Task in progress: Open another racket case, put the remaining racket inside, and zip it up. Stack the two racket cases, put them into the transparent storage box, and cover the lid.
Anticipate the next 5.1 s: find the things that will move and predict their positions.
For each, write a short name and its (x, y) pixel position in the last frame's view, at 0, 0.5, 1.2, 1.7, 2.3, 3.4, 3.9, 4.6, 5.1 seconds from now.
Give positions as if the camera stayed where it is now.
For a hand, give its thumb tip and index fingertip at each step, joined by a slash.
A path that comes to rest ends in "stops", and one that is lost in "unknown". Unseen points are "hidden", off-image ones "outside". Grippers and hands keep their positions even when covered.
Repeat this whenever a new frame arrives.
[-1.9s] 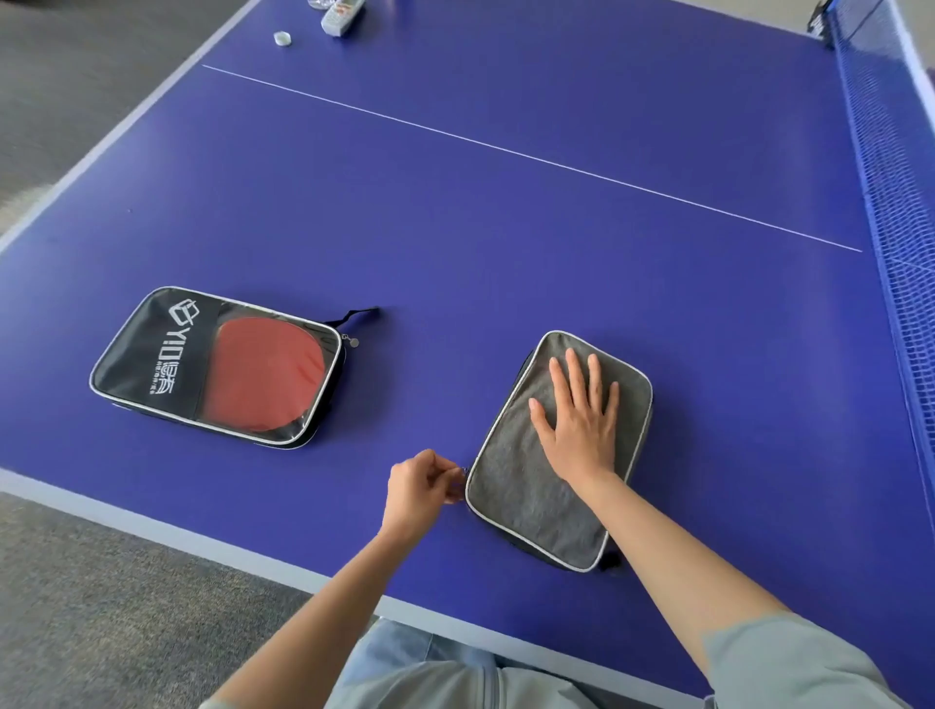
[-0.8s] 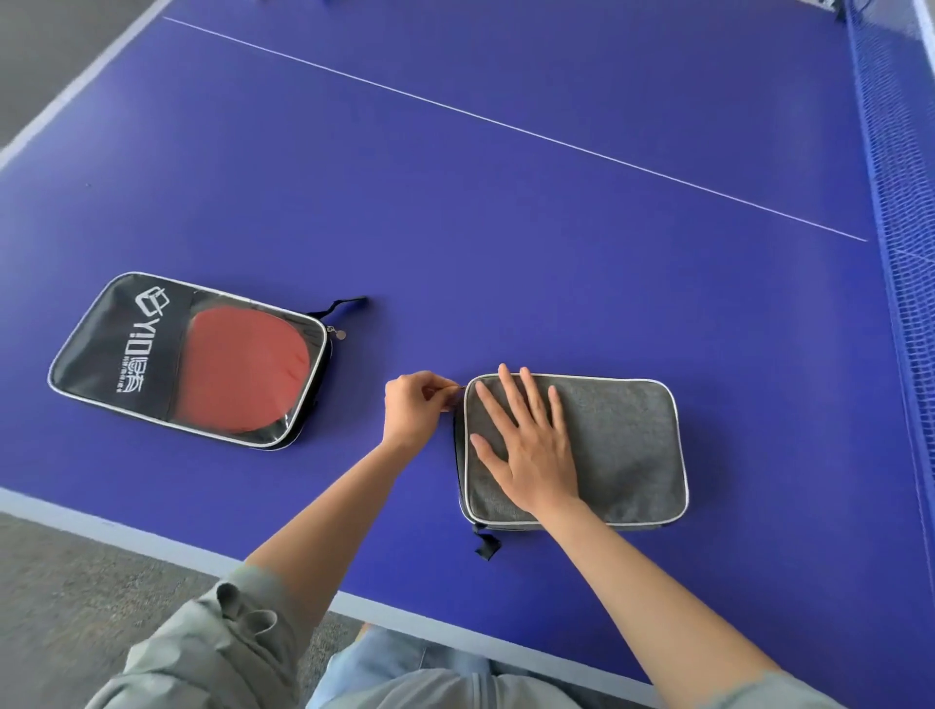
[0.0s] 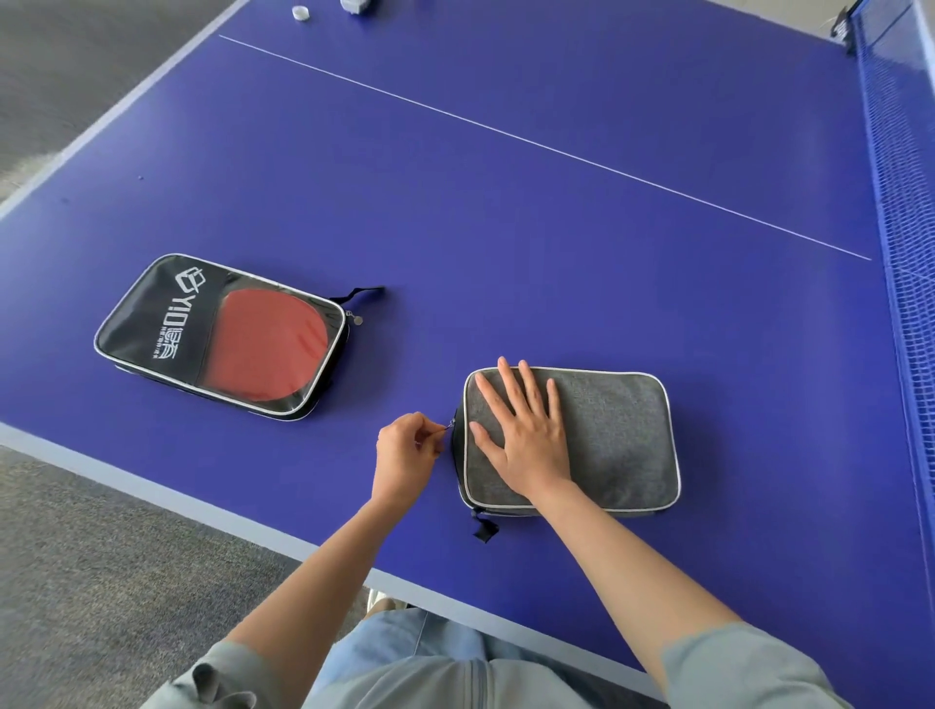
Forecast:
gray fabric racket case: (570, 440) (567, 442) (554, 433) (552, 434) (548, 424) (387, 316) (216, 301) (214, 314) (219, 316)
black racket case with clear window and red racket: (221, 335) (221, 335) (221, 335) (221, 335) (221, 335) (221, 335) (221, 335) (221, 335) (200, 394)
left hand: (427, 439)/(433, 445) (421, 487)/(436, 492) (420, 467)/(421, 478) (455, 454)/(454, 461) (527, 443)/(515, 477) (348, 332)/(332, 331) (159, 315)/(177, 327) (155, 338)/(163, 375) (150, 292)/(173, 364)
right hand: (478, 423)/(486, 375) (474, 423)/(481, 376) (469, 396)/(484, 353) (550, 449)/(590, 415) (612, 480)/(617, 498) (425, 362)/(446, 358) (238, 345)/(263, 338) (232, 364)/(243, 406) (243, 344)/(260, 395)

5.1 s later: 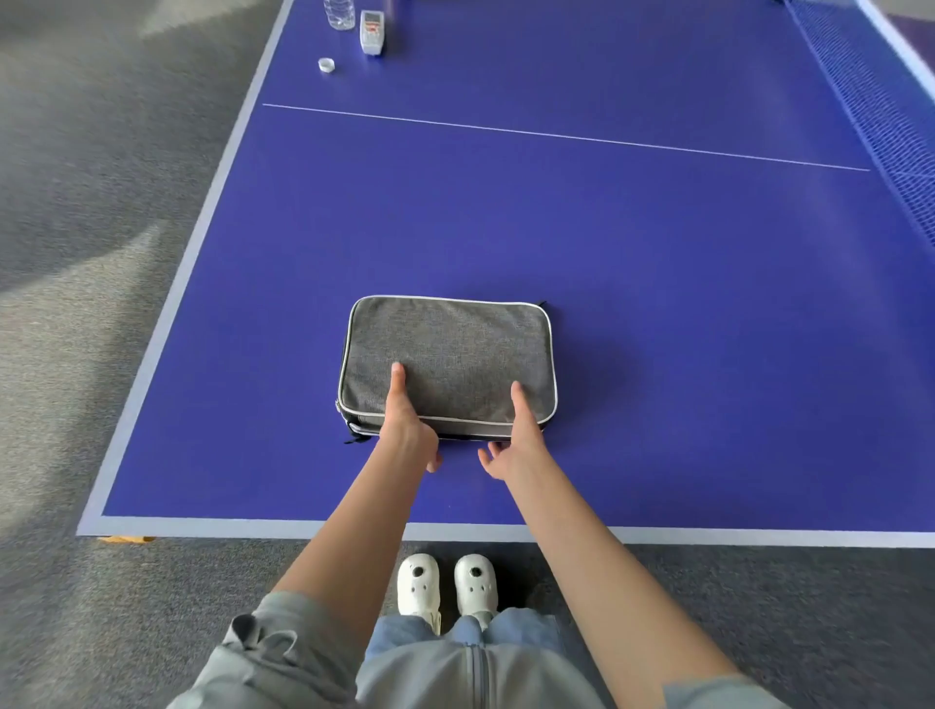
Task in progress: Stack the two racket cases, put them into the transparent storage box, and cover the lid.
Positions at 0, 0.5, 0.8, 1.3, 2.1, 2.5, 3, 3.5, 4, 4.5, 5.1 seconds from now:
gray fabric racket case: (449, 361) (445, 349) (454, 338) (672, 369) outside outside outside outside outside outside outside
black racket case with clear window and red racket: (450, 436) (445, 424) (450, 410) (636, 447) outside outside outside outside outside outside outside
left hand: (410, 356)/(414, 417) (412, 351)/(402, 388) (427, 345)/(393, 378) (635, 374)/(578, 383) outside outside outside outside outside outside outside
right hand: (509, 375)/(502, 419) (500, 361)/(487, 398) (490, 360)/(497, 384) (748, 428)/(733, 428) outside outside outside outside outside outside outside

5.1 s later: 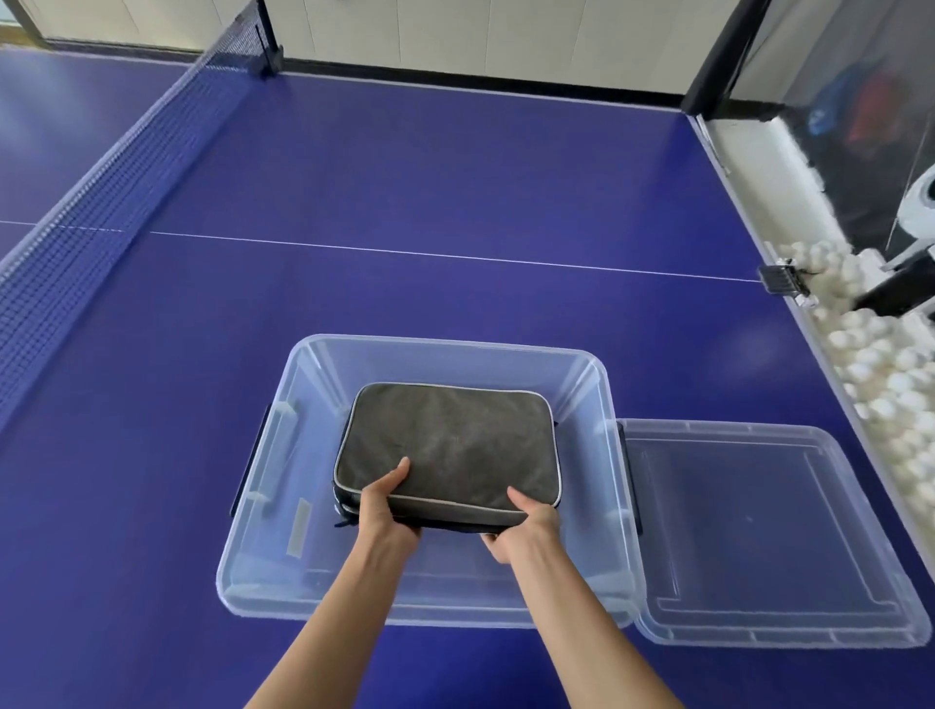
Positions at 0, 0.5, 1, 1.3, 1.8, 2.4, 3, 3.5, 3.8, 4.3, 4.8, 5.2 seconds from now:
transparent storage box lid: (763, 526) (763, 526) (763, 526) (763, 526) (763, 526) (763, 526) (763, 526) (763, 526) (763, 526) (756, 528) (763, 534) (815, 499)
left hand: (425, 464)/(421, 462) (416, 461)/(414, 498) (417, 537)/(434, 433) (407, 536)/(434, 437) (406, 439)/(361, 398) (405, 439)/(396, 402) (540, 418)/(537, 386) (761, 485)/(747, 446) (656, 509)/(646, 475) (638, 528)/(645, 498) (631, 525)/(611, 491) (683, 483)/(677, 455)
right hand: (485, 491)/(494, 488) (490, 491)/(535, 505) (473, 538)/(460, 434) (487, 521)/(460, 431) (494, 443)/(544, 411) (510, 447)/(513, 394) (585, 422)/(581, 389) (822, 475)/(821, 429) (845, 514)/(851, 473) (864, 526)/(851, 490) (878, 517)/(875, 490) outside/(917, 467)

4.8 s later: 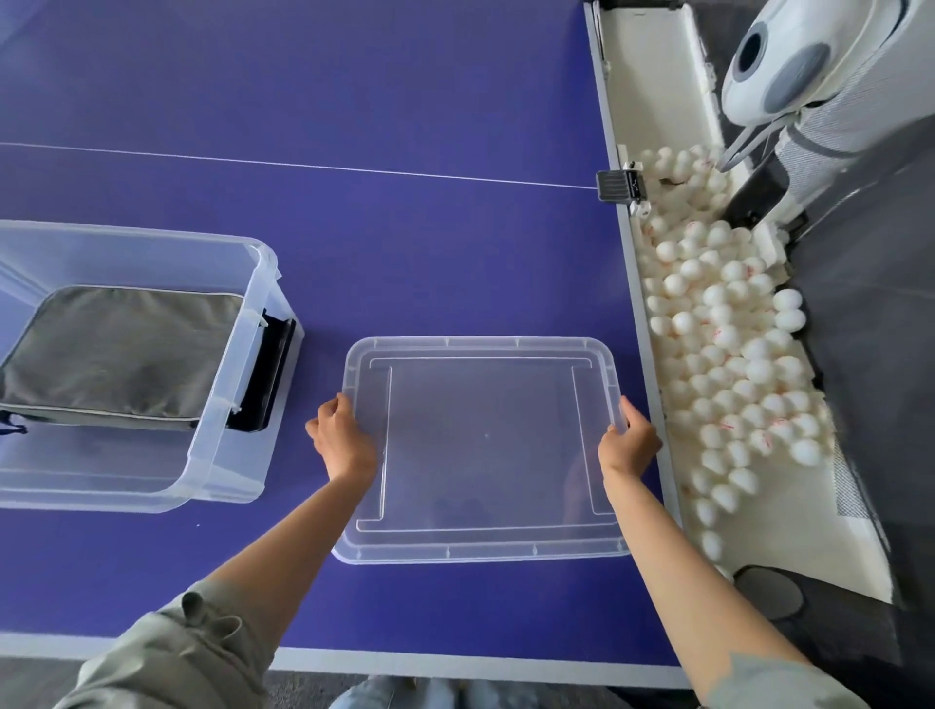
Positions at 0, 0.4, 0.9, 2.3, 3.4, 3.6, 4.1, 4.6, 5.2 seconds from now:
transparent storage box lid: (484, 444) (507, 404) (347, 322) outside (13, 361) (9, 362) (16, 361) outside outside
left hand: (342, 434)/(337, 402) (349, 384)/(359, 357) (120, 294)/(130, 271) outside outside outside outside outside outside
right hand: (617, 429)/(627, 403) (657, 404)/(657, 375) (550, 302)/(550, 263) (232, 335)/(177, 324) outside stops

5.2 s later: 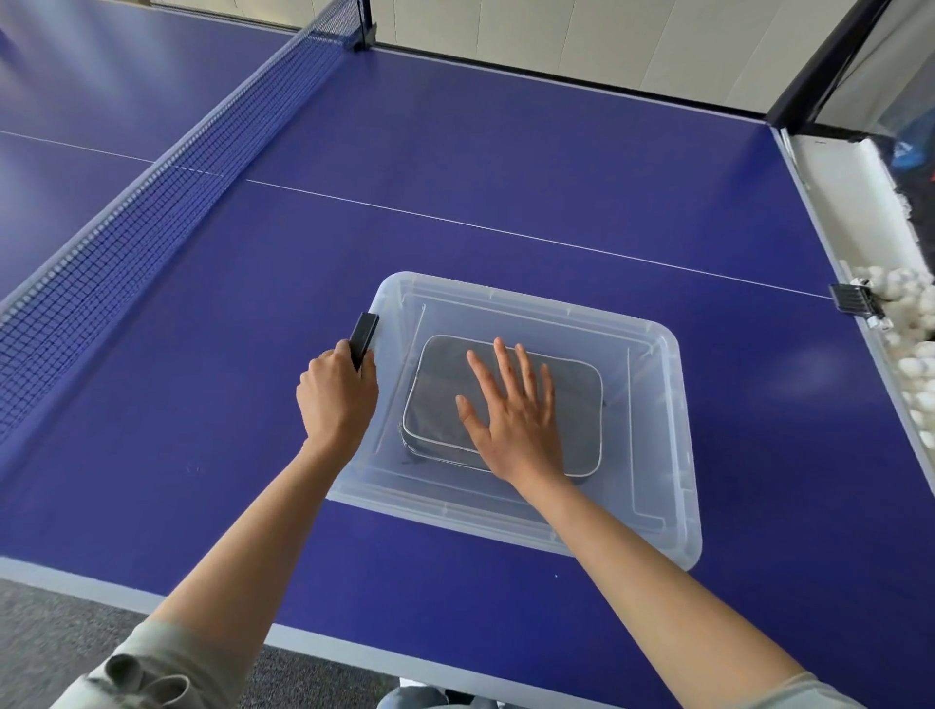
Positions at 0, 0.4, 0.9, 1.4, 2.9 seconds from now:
left hand: (363, 350)/(351, 372) (515, 365)/(504, 322) (558, 392)/(550, 344) (561, 392)/(549, 343) (491, 404)/(482, 353)
right hand: (463, 396)/(475, 349) (523, 391)/(519, 359) (666, 416)/(706, 430) (670, 421)/(696, 418) (518, 415)/(537, 367)

